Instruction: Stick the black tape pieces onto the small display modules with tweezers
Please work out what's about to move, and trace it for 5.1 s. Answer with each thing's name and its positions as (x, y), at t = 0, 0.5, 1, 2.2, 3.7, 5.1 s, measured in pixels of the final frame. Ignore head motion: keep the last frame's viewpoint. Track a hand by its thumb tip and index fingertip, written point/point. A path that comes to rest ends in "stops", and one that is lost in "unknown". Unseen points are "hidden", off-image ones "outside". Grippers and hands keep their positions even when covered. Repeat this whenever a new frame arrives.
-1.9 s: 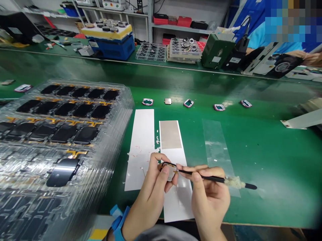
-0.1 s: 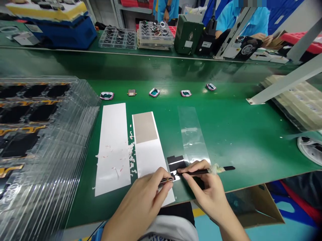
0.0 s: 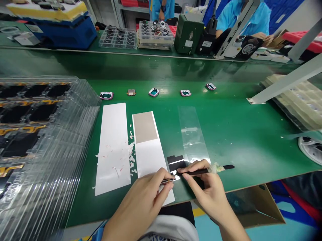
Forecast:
black tweezers with taped grip: (205, 171) (203, 170) (205, 169) (210, 178) (196, 184) (169, 164)
small display module: (166, 181) (165, 186) (165, 184) (161, 167) (161, 165) (157, 161)
left hand: (170, 182)/(171, 186) (167, 187)/(172, 188) (166, 184)/(171, 184) (161, 168)/(170, 152) (157, 168)/(164, 145) (143, 167)/(145, 140)
right hand: (186, 175)/(187, 173) (185, 174)/(187, 172) (187, 172)/(188, 172) (185, 171)/(192, 175) (173, 173)/(179, 177) (158, 165)/(157, 166)

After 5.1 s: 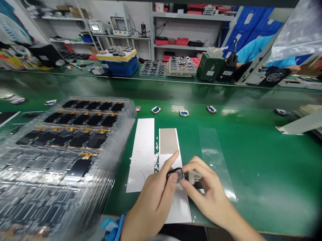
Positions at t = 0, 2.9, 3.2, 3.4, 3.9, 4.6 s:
black tweezers with taped grip: (194, 177) hidden (192, 174) (187, 189) (174, 186) (170, 184)
small display module: (176, 175) (185, 112) stops
small display module: (78, 170) hidden (148, 161) (153, 166) (156, 168) (160, 167)

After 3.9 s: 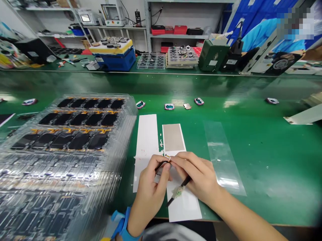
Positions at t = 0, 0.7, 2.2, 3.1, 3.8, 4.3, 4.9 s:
black tweezers with taped grip: (183, 185) (178, 182) (187, 152) (184, 158) (207, 136) (205, 137) (223, 136)
small display module: (163, 167) (166, 165) (161, 168) (161, 166) (180, 167) (186, 167) (185, 163)
small gray tape square: hidden hidden hidden hidden (181, 146) (181, 146) (191, 144)
left hand: (168, 164)/(171, 164) (168, 166)/(172, 166) (164, 165)/(164, 169) (164, 163)/(163, 166) (181, 168)/(185, 169) (182, 168)/(188, 161) (185, 166)/(190, 165)
right hand: (176, 164)/(170, 159) (177, 163)/(171, 161) (168, 163)/(171, 168) (166, 161)/(172, 169) (202, 132)/(193, 141) (192, 139)/(195, 140) (209, 136)/(212, 136)

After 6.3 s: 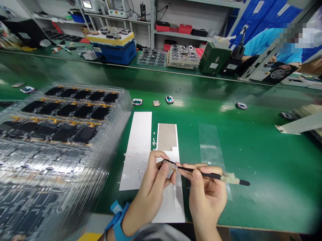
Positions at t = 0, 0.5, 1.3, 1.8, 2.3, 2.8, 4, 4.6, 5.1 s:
black tweezers with taped grip: (213, 176) (214, 175) (221, 177) (239, 179) (227, 195) (225, 194) (246, 205) (233, 193) (233, 193)
small display module: (169, 169) (163, 167) (165, 174) (171, 175) (183, 183) (185, 186) (181, 185) (177, 179) (178, 174)
left hand: (165, 159)/(170, 163) (167, 161)/(163, 163) (171, 167)/(165, 169) (176, 171)/(171, 171) (187, 185)/(187, 189) (187, 189)/(186, 193) (185, 188)/(192, 188) (184, 180)/(190, 176) (181, 176)/(189, 160)
right hand: (196, 170)/(199, 171) (198, 169)/(202, 171) (204, 170)/(208, 172) (219, 170)/(223, 172) (207, 194)/(206, 191) (205, 193)/(204, 189) (222, 197)/(231, 200) (210, 185)/(217, 188) (209, 183)/(216, 187)

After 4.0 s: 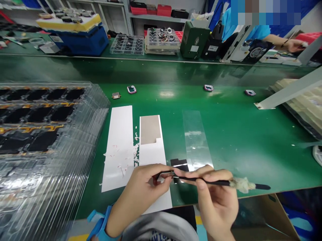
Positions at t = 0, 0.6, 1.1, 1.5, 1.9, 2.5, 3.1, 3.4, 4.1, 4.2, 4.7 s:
black tweezers with taped grip: (220, 183) (208, 174) (208, 174) (204, 176) (201, 174) (202, 175) (202, 179) (203, 178) (203, 175) (202, 175) (201, 177)
small display module: (165, 175) (159, 170) (160, 165) (158, 162) stops
left hand: (169, 176)/(176, 175) (167, 169)/(173, 164) (163, 166)/(171, 149) (160, 166)/(165, 143) stops
right hand: (200, 178)/(206, 180) (189, 170)/(193, 172) (187, 168)/(192, 171) (183, 169)/(187, 172) (182, 167)/(185, 169) (180, 167)/(184, 170) (179, 169)/(184, 172) (180, 169)/(185, 172) (182, 167)/(185, 170) (181, 168)/(185, 170) (178, 168)/(182, 173)

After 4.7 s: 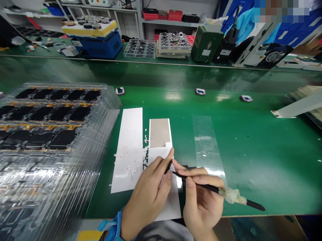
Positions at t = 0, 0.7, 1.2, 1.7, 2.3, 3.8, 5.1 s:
black tweezers with taped grip: (217, 190) (218, 191) (226, 180) (167, 146) (197, 90) (159, 184) (173, 169)
small display module: (169, 167) (168, 169) (162, 167) (144, 153) (186, 95) (160, 94) (160, 94)
small display module: hidden hidden hidden outside outside (134, 174) (136, 176)
left hand: (168, 171)/(175, 148) (167, 169)/(176, 150) (162, 164)/(168, 159) (141, 164)/(148, 153) outside (145, 170)/(148, 173) (142, 168)/(144, 171)
right hand: (191, 177)/(196, 183) (192, 179)/(198, 184) (203, 173)/(198, 172) (146, 148)/(160, 154) (191, 94)/(196, 97) (156, 164)/(152, 168) (144, 170)/(150, 176)

